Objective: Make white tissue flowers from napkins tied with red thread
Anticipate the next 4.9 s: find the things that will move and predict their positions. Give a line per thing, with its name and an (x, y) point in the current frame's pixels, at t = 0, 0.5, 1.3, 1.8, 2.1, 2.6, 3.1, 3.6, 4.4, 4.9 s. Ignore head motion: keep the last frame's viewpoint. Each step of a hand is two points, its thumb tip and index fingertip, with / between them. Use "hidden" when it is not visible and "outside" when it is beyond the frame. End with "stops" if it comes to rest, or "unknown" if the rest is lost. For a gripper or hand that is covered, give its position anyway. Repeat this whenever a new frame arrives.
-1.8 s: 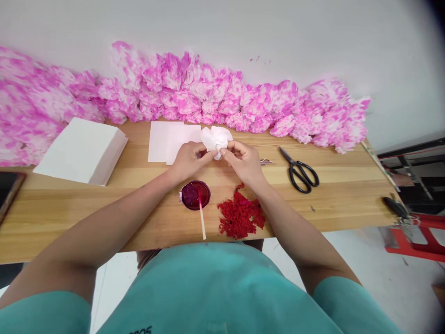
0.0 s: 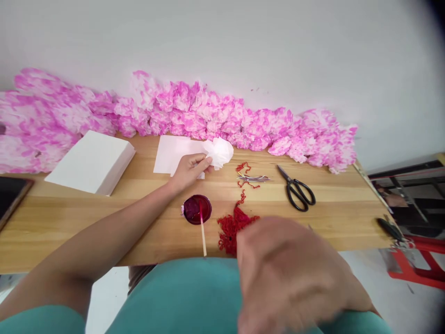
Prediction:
white tissue flower: (218, 152) (216, 150) (219, 152) (221, 156) (221, 159) (222, 163) (220, 162) (216, 165) stops
left hand: (213, 159)/(210, 172) (213, 159)/(210, 173) (214, 160)/(211, 173) (215, 163)/(213, 175) (217, 166)/(214, 178) (218, 167)/(213, 178) (214, 161)/(211, 171) (217, 166)/(216, 165) stops
right hand: (254, 299)/(239, 305) (259, 149)/(257, 170) (227, 161)/(231, 166) (239, 153)/(235, 152) (229, 159)/(228, 159) (226, 162)/(232, 166) (228, 160)/(225, 160) (222, 164)/(214, 164) (223, 163)/(218, 163) (220, 167)/(217, 168)

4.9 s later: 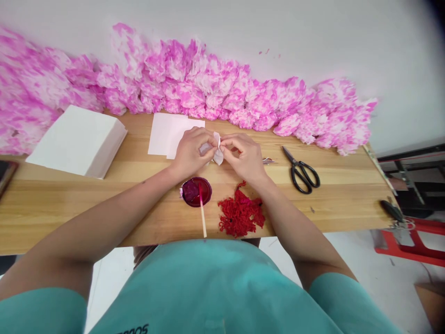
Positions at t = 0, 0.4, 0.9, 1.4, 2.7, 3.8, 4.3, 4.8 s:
right hand: (221, 148)/(217, 148) (223, 147)/(219, 148) (225, 145)/(221, 146) (226, 143)/(222, 142) stops

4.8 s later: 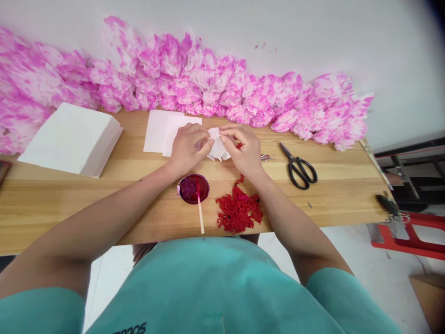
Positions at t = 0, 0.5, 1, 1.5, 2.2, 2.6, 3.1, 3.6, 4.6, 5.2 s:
white tissue flower: (218, 145) (221, 140) (214, 134) (217, 129) (215, 125) (215, 129) (214, 125) (215, 128) (216, 131) (217, 135)
left hand: (215, 140)/(209, 146) (214, 139)/(209, 146) (207, 133)/(205, 140) (215, 141)/(209, 150) (205, 138)/(203, 146) (211, 140)/(201, 149) (212, 138)/(208, 146) (214, 138)/(206, 149) (207, 137)/(201, 149) (212, 135)/(201, 149)
right hand: (222, 136)/(219, 138) (230, 128)/(227, 131) (221, 138)/(229, 155) (224, 136)/(227, 147) (224, 137)/(222, 138) (218, 141)/(220, 145) (219, 137)/(220, 133) (218, 142)/(221, 143) (223, 135)/(221, 135) (222, 139)/(224, 146)

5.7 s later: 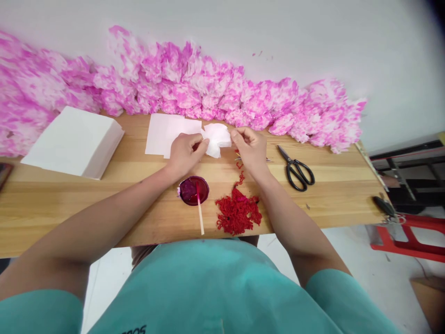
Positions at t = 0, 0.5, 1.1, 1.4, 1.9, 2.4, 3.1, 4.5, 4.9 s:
white tissue flower: (216, 138) (216, 144) (218, 143) (220, 148) (226, 139) (218, 146) (220, 141) (212, 133) (213, 133)
left hand: (207, 140)/(193, 152) (211, 144)/(198, 156) (212, 146)/(198, 156) (214, 148)/(199, 158) (207, 136)/(204, 144) (216, 148)/(210, 155) (212, 144)/(206, 154) (207, 141)/(207, 144) (209, 141)/(210, 142)
right hand: (232, 130)/(229, 137) (221, 140)/(223, 143) (228, 133)/(225, 136) (221, 136)/(222, 140) (237, 127)/(235, 134) (229, 134)/(228, 136) (231, 131)/(228, 139) (234, 130)/(229, 129) (221, 140)/(221, 132)

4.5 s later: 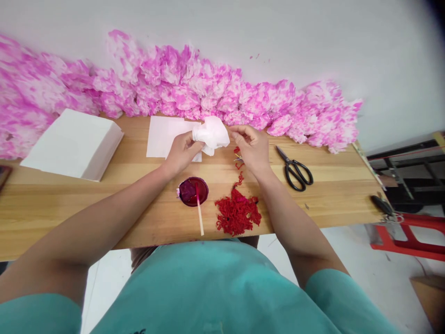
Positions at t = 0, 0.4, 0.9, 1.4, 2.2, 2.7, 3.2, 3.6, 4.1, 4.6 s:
white tissue flower: (211, 135) (212, 135) (212, 134) (213, 138) (217, 146) (219, 144) (213, 134) (214, 127) (212, 136) (211, 133)
left hand: (206, 142)/(206, 145) (208, 142)/(209, 143) (212, 145)/(211, 147) (212, 145)/(211, 149) (218, 150)/(209, 157) (215, 147)/(208, 157) (209, 137)/(209, 144) (208, 136)/(210, 141) (213, 143)/(211, 148) (211, 140)/(209, 147)
right hand: (233, 132)/(228, 130) (220, 141)/(220, 133) (211, 150)/(211, 140) (218, 145)/(218, 133) (219, 143)/(216, 139) (230, 132)/(225, 135) (228, 137)/(228, 138) (224, 139)/(227, 142) (222, 143)/(224, 146) (229, 137)/(227, 138)

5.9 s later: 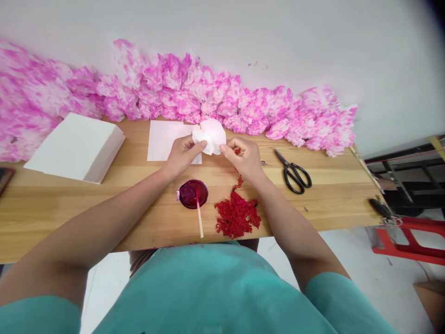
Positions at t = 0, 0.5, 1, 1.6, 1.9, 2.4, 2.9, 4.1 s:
white tissue flower: (210, 136) (212, 138) (208, 133) (212, 137) (213, 139) (218, 145) (216, 146) (213, 138)
left hand: (209, 142)/(209, 148) (210, 143)/(209, 149) (206, 139)/(209, 149) (213, 146)/(209, 155) (210, 146)/(209, 154) (215, 151)/(212, 161) (211, 147)/(204, 162) (204, 136)/(211, 152)
right hand: (220, 146)/(228, 156) (220, 145)/(222, 149) (210, 160)/(212, 141) (225, 141)/(222, 146) (235, 132)/(230, 139) (224, 138)/(220, 142) (221, 143)/(218, 146) (232, 229)/(244, 238)

